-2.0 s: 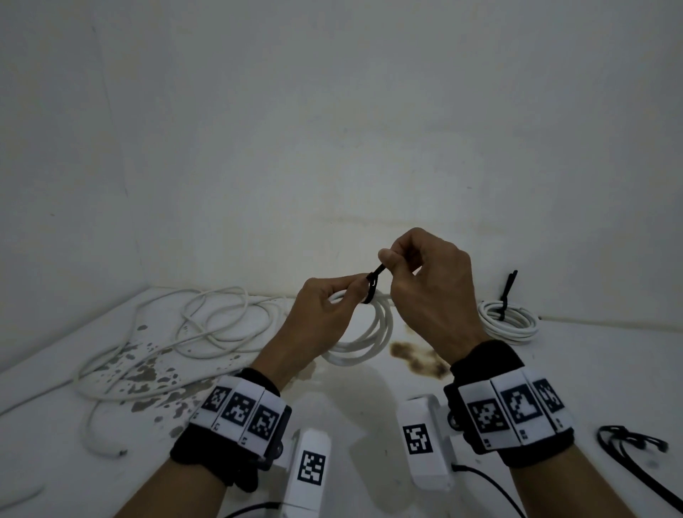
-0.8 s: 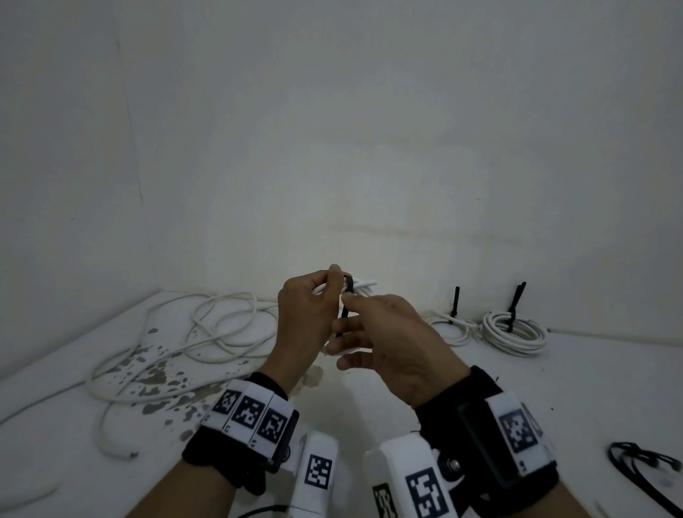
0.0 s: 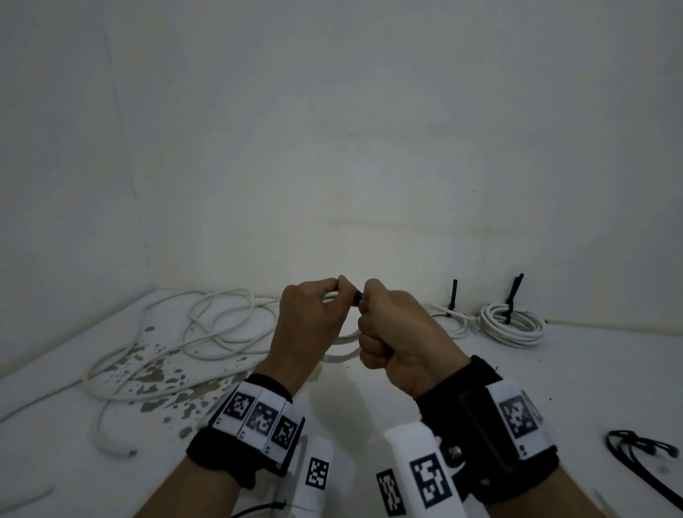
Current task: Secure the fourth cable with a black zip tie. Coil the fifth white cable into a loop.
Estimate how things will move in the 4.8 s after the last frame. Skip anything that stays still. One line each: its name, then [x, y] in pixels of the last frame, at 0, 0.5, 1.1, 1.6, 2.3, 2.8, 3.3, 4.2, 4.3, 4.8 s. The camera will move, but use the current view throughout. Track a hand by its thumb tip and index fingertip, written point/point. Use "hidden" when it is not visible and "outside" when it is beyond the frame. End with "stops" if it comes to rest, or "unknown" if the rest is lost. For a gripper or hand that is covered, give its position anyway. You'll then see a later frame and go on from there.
coiled white cable: [341, 331] [340, 324] [363, 348] [372, 347] [367, 337] [430, 342] [453, 303] [444, 316] stops
black zip tie: [357, 297] [349, 294] [383, 309] [384, 295] [365, 309] [429, 311] [455, 289] [448, 302] stops
left hand: [344, 279]/[353, 312] [335, 275]/[337, 310] [366, 296]/[349, 325] [365, 285]/[360, 324] [357, 279]/[365, 310] [406, 328]/[412, 340] [437, 289]/[431, 298] [421, 289]/[415, 311] [412, 288]/[407, 309] [301, 310]/[300, 315]
right hand: [366, 294]/[364, 311] [344, 298]/[340, 336] [396, 296]/[424, 301] [397, 255]/[412, 282] [385, 336]/[388, 305] [449, 331]/[453, 328] [474, 304]/[476, 306] [471, 304]/[468, 302] [474, 300]/[469, 299] [326, 358]/[324, 360]

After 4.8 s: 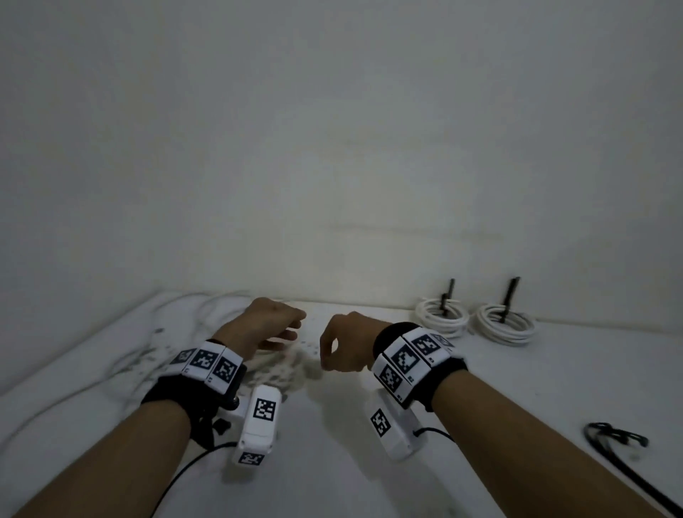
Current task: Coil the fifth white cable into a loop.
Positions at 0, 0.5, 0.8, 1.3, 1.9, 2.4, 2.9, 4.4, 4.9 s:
white cable: [213, 323] [213, 323] [213, 336] [342, 241] [363, 284] [345, 297] [378, 279] [393, 273] [391, 275]
left hand: [301, 313]/[300, 318] [128, 398]/[132, 379] [152, 353]/[142, 384] [125, 263]/[146, 279] [225, 211]/[215, 234] [239, 176]/[254, 164] [347, 282]/[362, 300] [360, 276]/[334, 299] [353, 282]/[333, 306]
right hand: [325, 360]/[323, 361] [198, 391]/[191, 383] [173, 330]/[177, 329] [241, 143]/[246, 157] [318, 179]/[353, 201] [341, 311]/[365, 346] [364, 268]/[386, 286] [441, 245]/[443, 284] [449, 241]/[451, 279]

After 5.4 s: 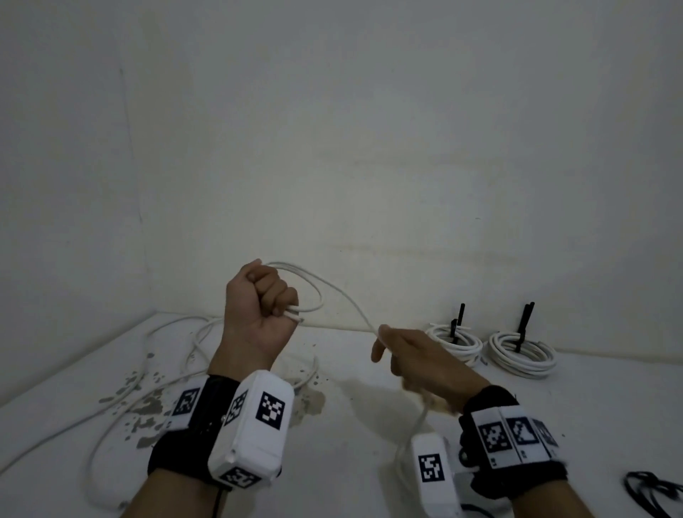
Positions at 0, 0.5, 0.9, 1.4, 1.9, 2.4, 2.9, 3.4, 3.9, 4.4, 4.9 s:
white cable: [336, 293] [324, 320] [330, 322] [369, 326] [369, 325] [369, 332] [331, 298] [297, 299] [320, 332] [348, 340] [347, 342]
left hand: [267, 262]/[253, 283] [268, 269]/[269, 285] [323, 268]/[331, 297] [368, 296]/[362, 332] [356, 292]/[335, 319] [360, 293]/[330, 315] [300, 266]/[278, 291] [257, 283]/[240, 302] [291, 269]/[296, 293] [351, 292]/[353, 331] [372, 298]/[350, 338]
right hand: [380, 321]/[377, 362] [320, 357]/[357, 381] [320, 346]/[349, 370] [362, 336]/[400, 310] [395, 283]/[421, 311] [424, 270]/[427, 302] [411, 302]/[403, 313] [360, 341]/[354, 358] [327, 357]/[360, 374] [344, 346]/[348, 331] [389, 320]/[386, 334]

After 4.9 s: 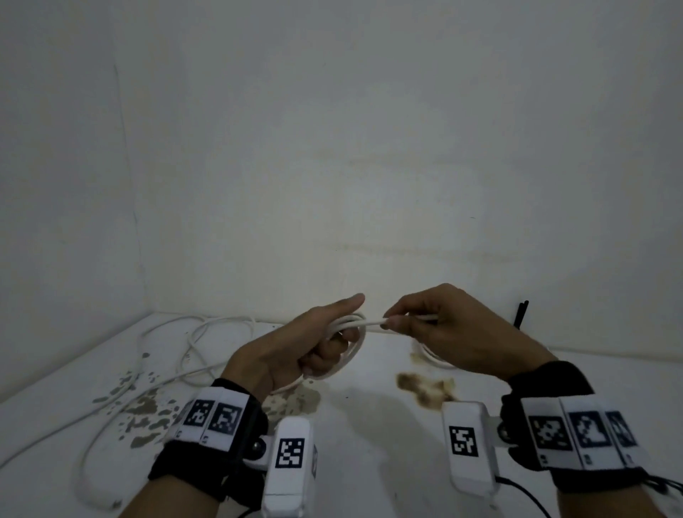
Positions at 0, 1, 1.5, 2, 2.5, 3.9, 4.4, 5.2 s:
white cable: [341, 340] [340, 322] [331, 317] [332, 315] [336, 307] [343, 330] [354, 345] [355, 345]
left hand: [366, 297]/[345, 336] [341, 270]/[318, 298] [333, 268]/[327, 288] [335, 277]/[336, 285] [326, 266]/[327, 281] [342, 262]/[314, 308] [365, 268]/[344, 323] [351, 272]/[334, 322]
right hand: [383, 318]/[381, 331] [356, 299]/[350, 297] [364, 274]/[346, 285] [364, 316]/[349, 305] [349, 312]/[350, 297] [350, 318]/[350, 305] [358, 305]/[354, 324] [385, 291]/[373, 326]

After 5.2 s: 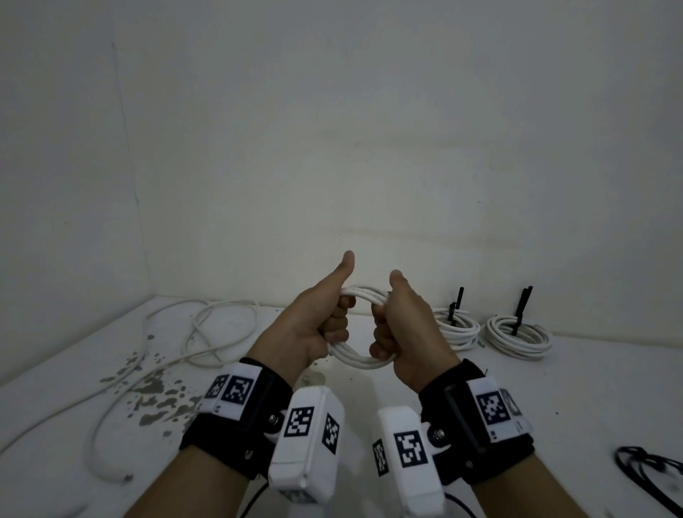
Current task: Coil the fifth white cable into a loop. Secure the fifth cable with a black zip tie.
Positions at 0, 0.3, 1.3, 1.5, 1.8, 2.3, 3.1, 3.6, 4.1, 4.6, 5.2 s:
white cable: [362, 327] [371, 332] [555, 406] [577, 410] [590, 415] [552, 405] [403, 372] [356, 356] [354, 345] [355, 334] [351, 334]
black zip tie: hidden hidden hidden hidden outside [593, 393] [419, 325] [367, 319] [359, 301] [378, 308] [378, 311]
left hand: [358, 254]/[341, 304] [369, 261]/[363, 309] [540, 351]/[542, 380] [561, 354]/[565, 384] [573, 357]/[580, 388] [531, 352]/[540, 377] [410, 320]/[413, 346] [352, 294]/[356, 322] [349, 294]/[359, 295] [362, 288]/[372, 287] [367, 295]/[385, 291]
right hand: [392, 274]/[381, 308] [411, 275]/[396, 311] [627, 480]/[655, 463] [638, 472]/[650, 458] [649, 460]/[669, 463] [594, 379]/[591, 388] [402, 343]/[407, 342] [363, 332]/[365, 336] [352, 318]/[356, 323] [382, 286]/[381, 287] [394, 285]/[383, 271]

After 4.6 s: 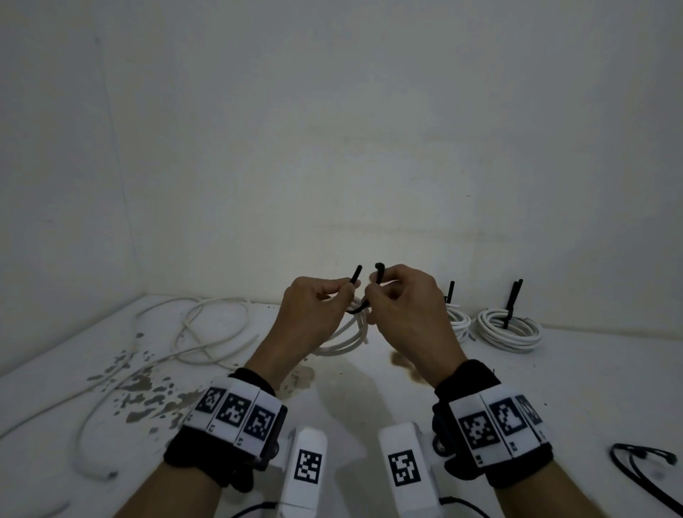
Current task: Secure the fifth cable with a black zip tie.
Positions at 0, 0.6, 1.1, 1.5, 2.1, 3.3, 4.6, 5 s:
white cable: [341, 329] [337, 329] [330, 330] [348, 326] [338, 334] [330, 331] [362, 347] [374, 347]
black zip tie: [364, 302] [365, 305] [360, 306] [359, 301] [346, 296] [340, 297] [365, 303] [379, 304]
left hand: [348, 282]/[359, 281] [353, 290]/[371, 285] [346, 294]/[364, 292] [363, 274]/[380, 280] [336, 282]/[345, 307] [327, 274]/[341, 289] [342, 305]/[349, 316] [365, 310]/[364, 317]
right hand: [368, 280]/[367, 281] [380, 279]/[369, 265] [375, 286]/[359, 281] [368, 278]/[372, 283] [364, 271]/[369, 286] [349, 301]/[366, 312] [398, 275]/[397, 294] [388, 338]/[393, 329]

